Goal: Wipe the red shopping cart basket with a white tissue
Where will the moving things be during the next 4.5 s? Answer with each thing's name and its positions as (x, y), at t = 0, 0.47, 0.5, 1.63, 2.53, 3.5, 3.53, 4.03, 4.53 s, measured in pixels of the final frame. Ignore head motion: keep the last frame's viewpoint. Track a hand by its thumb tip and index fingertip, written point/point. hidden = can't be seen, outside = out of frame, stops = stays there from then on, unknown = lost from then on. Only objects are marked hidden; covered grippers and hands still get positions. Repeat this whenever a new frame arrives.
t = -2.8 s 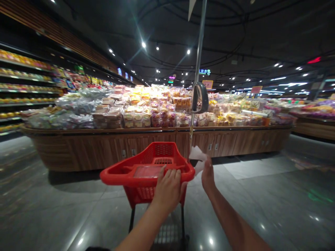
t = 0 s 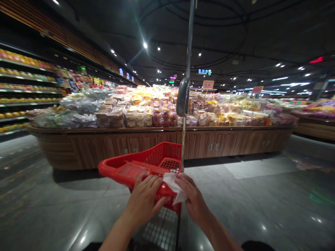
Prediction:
red shopping cart: (152, 173) (155, 175) (155, 175) (159, 184) (165, 188) (172, 186) stops
white tissue: (175, 186) (174, 186) (176, 185) (190, 178) (177, 188) (184, 184) (184, 185) (150, 183) (150, 162)
left hand: (167, 197)/(165, 182) (159, 201)/(157, 186) (158, 201)/(156, 186) (162, 202)/(160, 200) (149, 207)/(146, 205) (150, 189)/(143, 188) (150, 189)/(143, 189) (145, 193)/(140, 190) (145, 194)/(139, 190)
right hand: (187, 189)/(181, 175) (178, 193)/(172, 182) (180, 192)/(174, 182) (189, 180)/(185, 172) (181, 196)/(175, 180) (190, 200)/(184, 182) (190, 200)/(183, 183) (158, 181)/(148, 180) (156, 174)/(147, 168)

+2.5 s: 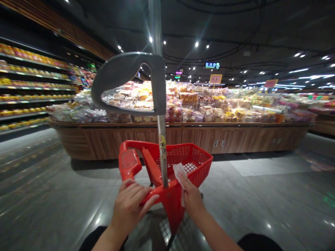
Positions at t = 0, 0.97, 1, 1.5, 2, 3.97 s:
red shopping cart: (170, 178) (176, 177) stops
white tissue: (181, 179) (188, 176) (188, 177) (156, 173) (156, 155) (156, 168)
left hand: (155, 194)/(152, 192) (156, 179)/(150, 177) (156, 178)/(149, 178) (151, 182)/(146, 179) (151, 183)/(146, 179) (150, 178)/(146, 177)
right hand: (185, 187)/(179, 172) (194, 192)/(188, 175) (194, 192)/(187, 175) (163, 172)/(154, 171) (162, 166)/(153, 160) (159, 171)/(153, 170)

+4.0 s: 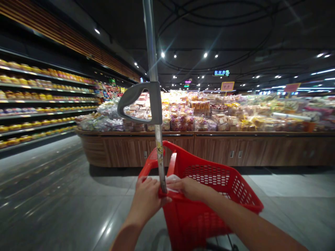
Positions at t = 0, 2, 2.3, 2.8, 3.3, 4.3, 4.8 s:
white tissue: (173, 183) outside outside (205, 247) (206, 250) outside (224, 234)
left hand: (167, 194)/(163, 193) outside/(197, 246) (193, 250)/(191, 233) outside/(191, 233) outside (197, 239)/(197, 229) (178, 229)/(169, 209)
right hand: (176, 186)/(170, 185) (196, 182)/(197, 186) (203, 204)/(202, 209) (209, 244)/(205, 240) outside (234, 223)/(214, 211) (238, 225)/(243, 232)

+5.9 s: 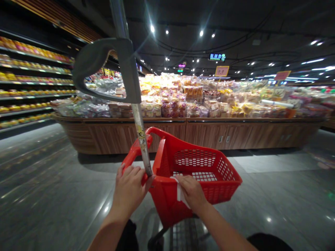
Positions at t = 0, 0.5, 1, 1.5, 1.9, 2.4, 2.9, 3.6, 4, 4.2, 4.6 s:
white tissue: (181, 192) (163, 186) (171, 186) (183, 185) (177, 182) (206, 184) (198, 181) (201, 180) (196, 180) (189, 184) (179, 197)
left hand: (150, 176)/(147, 178) (149, 174)/(147, 175) (150, 170)/(147, 172) (147, 168)/(144, 170) (147, 168)/(144, 169) (149, 167)/(145, 169) (147, 165)/(143, 168) (175, 173)/(170, 175) (174, 173)/(169, 173) (173, 171)/(171, 161) (173, 174)/(170, 180)
right hand: (182, 184)/(175, 177) (169, 183)/(163, 172) (177, 180)/(171, 171) (188, 180)/(182, 172) (178, 180)/(175, 172) (207, 184)/(198, 176) (203, 185)/(193, 174) (204, 185)/(196, 175) (198, 184)/(190, 175) (192, 174)/(187, 167) (198, 181)/(190, 177)

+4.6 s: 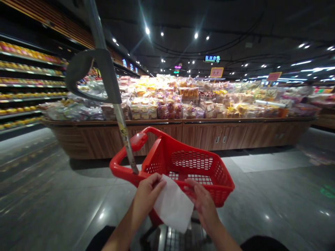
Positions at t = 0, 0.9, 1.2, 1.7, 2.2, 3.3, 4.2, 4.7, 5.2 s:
red shopping cart: (175, 174) (175, 174) (174, 175) (172, 173) (172, 173) (171, 173) (168, 174) (169, 173) (166, 169)
white tissue: (174, 204) (153, 184) (183, 188) (176, 185) (162, 184) (193, 189) (198, 194) (206, 200) (209, 198)
left hand: (167, 180)/(164, 185) (142, 171)/(136, 163) (139, 167)/(134, 165) (138, 166)/(134, 164) (138, 166)/(134, 165) (136, 164)/(132, 163) (131, 160)/(127, 161) (185, 187)/(184, 183) (173, 179)/(171, 181)
right hand: (193, 186)/(185, 181) (159, 182)/(153, 176) (187, 187)/(180, 180) (187, 186)/(179, 180) (165, 186)/(164, 175) (199, 189)/(192, 180) (203, 197)/(195, 185) (208, 198)/(202, 187) (220, 212)/(209, 200)

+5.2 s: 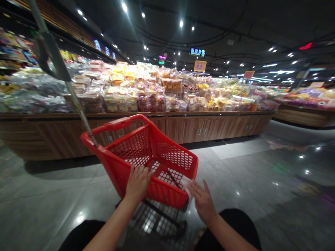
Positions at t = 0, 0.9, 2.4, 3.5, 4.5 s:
white tissue: (187, 185) (186, 181) (171, 193) (170, 200) (168, 196)
left hand: (152, 172)/(150, 175) (146, 173)/(144, 176) (171, 204)/(170, 208) (167, 212)/(164, 215) (161, 205)/(163, 204)
right hand: (196, 196)/(186, 188) (188, 189)/(182, 180) (179, 203)/(172, 190) (178, 205)/(170, 193) (175, 206)/(167, 193)

